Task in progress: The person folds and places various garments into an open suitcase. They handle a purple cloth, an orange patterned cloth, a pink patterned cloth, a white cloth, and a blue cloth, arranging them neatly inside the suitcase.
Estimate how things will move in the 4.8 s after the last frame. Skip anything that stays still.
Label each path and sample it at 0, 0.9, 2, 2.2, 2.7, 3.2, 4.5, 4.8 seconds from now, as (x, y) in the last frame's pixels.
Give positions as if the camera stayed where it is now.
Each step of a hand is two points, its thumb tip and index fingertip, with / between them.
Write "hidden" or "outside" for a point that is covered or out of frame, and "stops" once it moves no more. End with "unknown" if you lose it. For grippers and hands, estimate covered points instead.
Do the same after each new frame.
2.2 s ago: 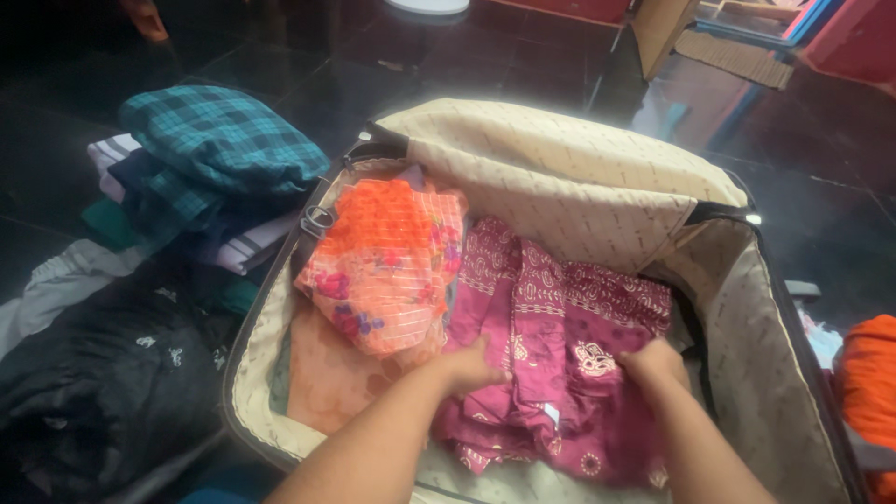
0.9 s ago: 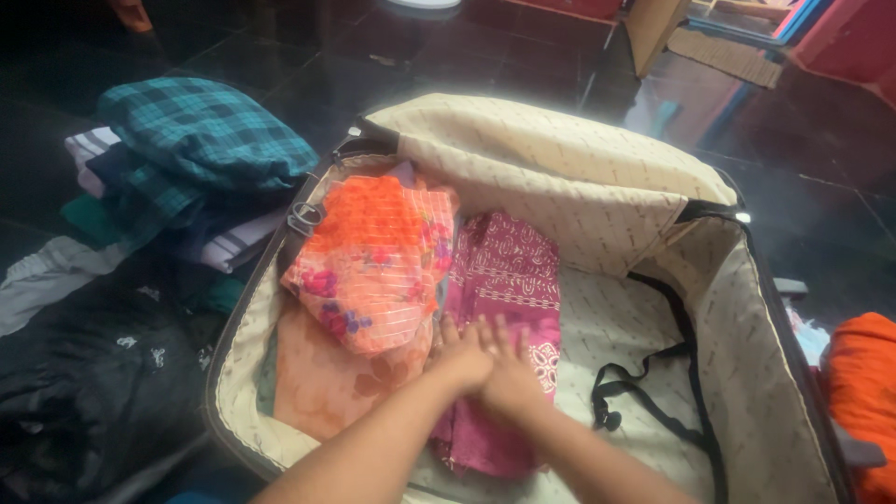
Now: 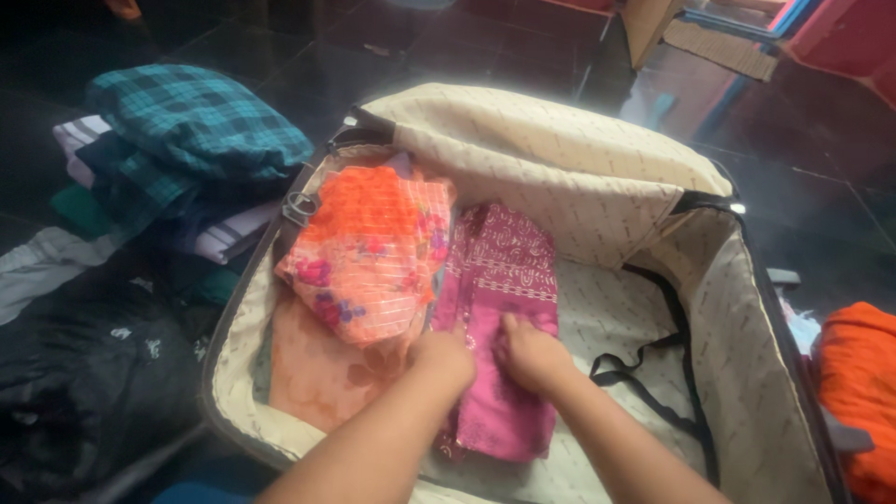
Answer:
pink patterned cloth: (498, 329) (515, 332) (523, 334) (523, 330) (526, 324) (514, 339) (553, 316) (538, 308)
left hand: (460, 351)/(453, 323) (496, 353)/(487, 305) (518, 402)/(573, 321) (518, 395)/(570, 330) (511, 307)/(501, 268) (482, 320)/(455, 308) (430, 290)/(467, 318) (475, 310)/(465, 328)
right hand: (502, 346)/(511, 330) (507, 336)/(520, 312) (511, 302)/(506, 314) (527, 295)/(511, 316) (571, 295)/(543, 313) (563, 325)/(561, 324) (609, 306)/(589, 294) (569, 310)/(556, 306)

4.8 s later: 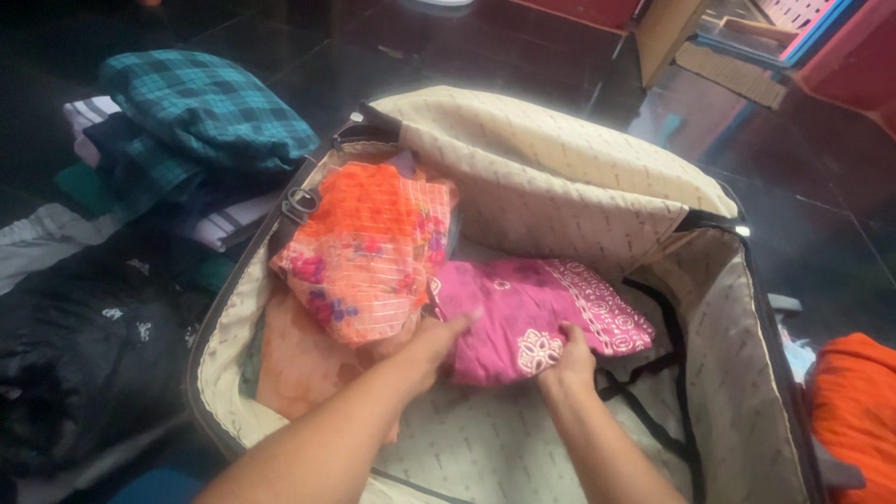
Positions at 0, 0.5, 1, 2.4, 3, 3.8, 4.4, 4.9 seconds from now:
pink patterned cloth: (539, 319) (571, 313) (539, 304) stops
black suitcase strap with clip: (637, 389) (637, 389) (637, 389) (637, 389) (619, 403) (676, 342) (685, 356) (619, 382)
left hand: (475, 317)/(464, 334) (491, 317)/(482, 291) (470, 374)/(479, 335) (460, 369)/(470, 326) (474, 368)/(467, 343) (469, 371)/(465, 344) (469, 379)/(471, 356) (471, 381)/(472, 357)
right hand: (568, 323)/(556, 318) (632, 351)/(623, 337) (584, 342)/(581, 344) (565, 343)/(594, 322) (605, 350)/(631, 354) (682, 277)/(688, 272) (748, 349)/(730, 355) (710, 309)/(719, 310)

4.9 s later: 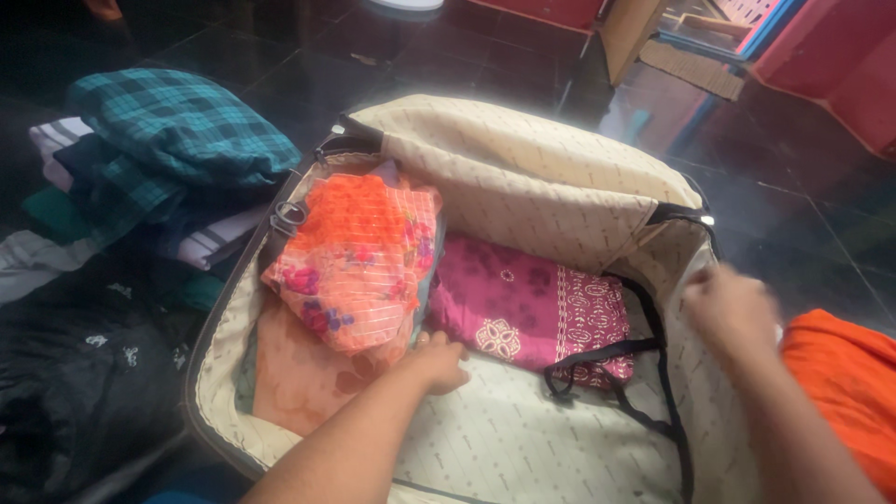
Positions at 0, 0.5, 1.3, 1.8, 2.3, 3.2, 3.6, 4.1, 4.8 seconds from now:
black suitcase strap with clip: (609, 371) (612, 353) (644, 330) (714, 312) (713, 310) (709, 317) (708, 314) (713, 311) (721, 302)
left hand: (464, 380)/(463, 355) (469, 381)/(467, 356) (484, 313)/(494, 298) (466, 331)/(489, 309) (461, 336)/(492, 308) (460, 338)/(492, 311) (463, 347)/(491, 314) (481, 351)/(491, 311) (462, 326)/(462, 344)
right hand: (692, 294)/(700, 295) (532, 370)/(543, 369) (622, 306)/(624, 295) (772, 274)/(773, 260) (714, 321)/(700, 325) (725, 314)/(736, 310) (745, 305)/(736, 293) (744, 304)/(770, 293) (572, 313)/(593, 286)

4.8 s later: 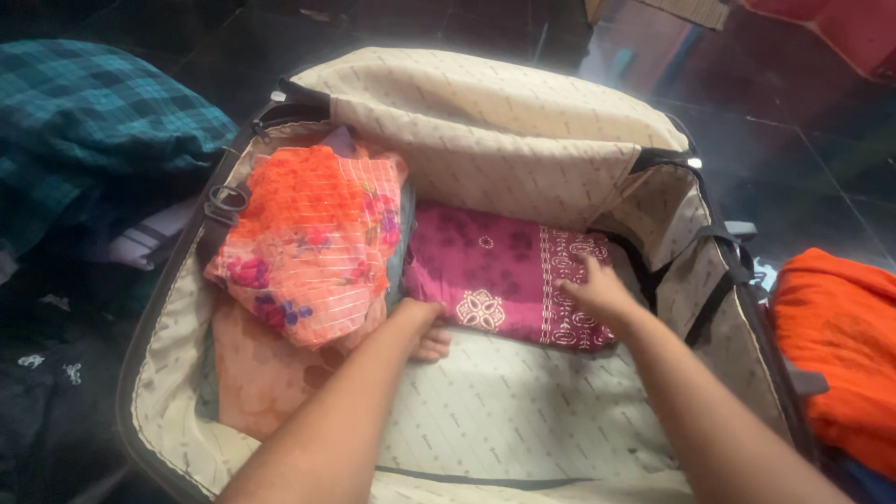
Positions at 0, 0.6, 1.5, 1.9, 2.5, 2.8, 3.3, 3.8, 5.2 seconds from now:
pink patterned cloth: (508, 274) (506, 269) (505, 274) (508, 263) (489, 235) (498, 278) (513, 326) (537, 254) (326, 261)
left hand: (445, 304)/(447, 322) (466, 275)/(420, 274) (451, 274)/(428, 257) (452, 258)/(444, 233) (433, 201)/(455, 190) (446, 214)/(462, 197) (451, 266)/(434, 260) (474, 246)/(479, 227) (270, 186)/(232, 153)
right hand: (557, 281)/(578, 250) (551, 327)/(562, 280) (543, 290)/(560, 261) (556, 276)/(576, 244) (542, 272)/(562, 209) (550, 258)/(539, 243) (548, 265)/(557, 215) (596, 228)/(591, 172) (367, 243)/(388, 185)

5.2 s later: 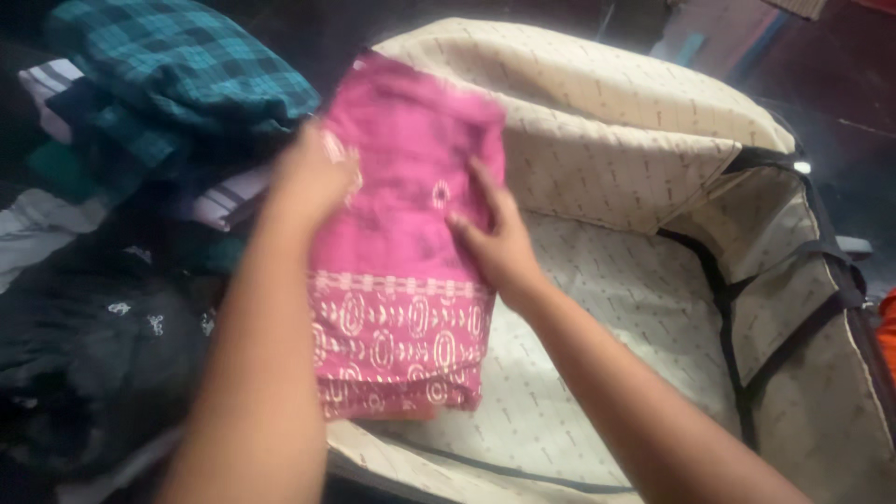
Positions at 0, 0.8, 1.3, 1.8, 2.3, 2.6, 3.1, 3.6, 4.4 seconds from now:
pink patterned cloth: (406, 238) (402, 249) (391, 248) (392, 248) (388, 244) (401, 246) (401, 255) (406, 254) (397, 248)
black suitcase strap with buckle: hidden (312, 162) (279, 173) (281, 180) (292, 164) (292, 167) stops
left hand: (353, 158)/(316, 123) (298, 177)/(303, 153) (188, 170)/(185, 164) (255, 200)/(261, 190) (264, 146)/(244, 154) (370, 119)/(361, 105) (428, 176)/(411, 138) (458, 179)/(421, 129) (460, 179)/(420, 122)
right hand: (448, 223)/(471, 165) (449, 226)/(471, 170) (451, 225)/(473, 170) (451, 225)/(471, 172) (449, 214)/(473, 162) (460, 198)/(473, 155) (415, 218)/(430, 172) (375, 372)/(334, 338) (383, 394)/(361, 378)

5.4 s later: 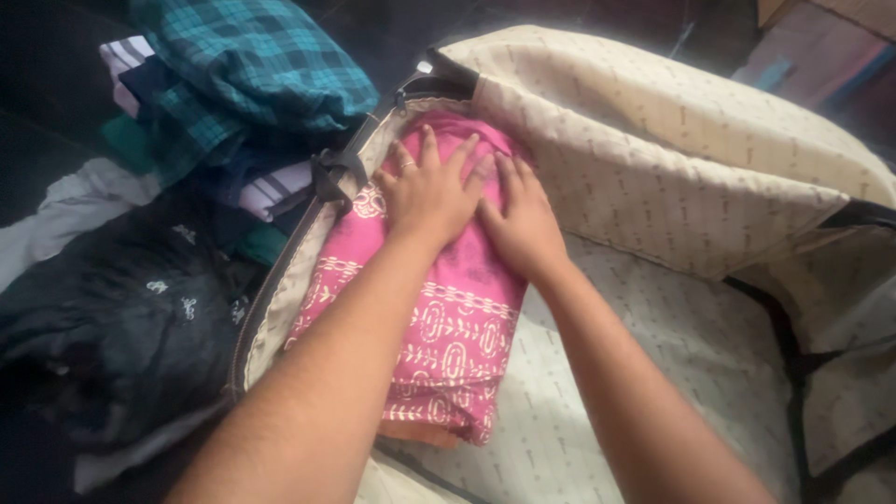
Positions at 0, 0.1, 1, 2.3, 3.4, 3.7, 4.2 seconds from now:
pink patterned cloth: (434, 280) (432, 281) (430, 277) (446, 280) (410, 280) stops
left hand: (488, 164)/(469, 133) (486, 167)/(467, 134) (446, 147)/(461, 139) (447, 135)/(449, 128) (186, 221)/(100, 126) (210, 302)/(175, 244) (259, 101)/(194, 22)
right hand: (481, 201)/(501, 152) (482, 197)/(498, 152) (411, 414)/(380, 375) (396, 374)/(377, 325) (376, 367)/(357, 297) (370, 372)/(355, 297) (368, 372)/(355, 297)

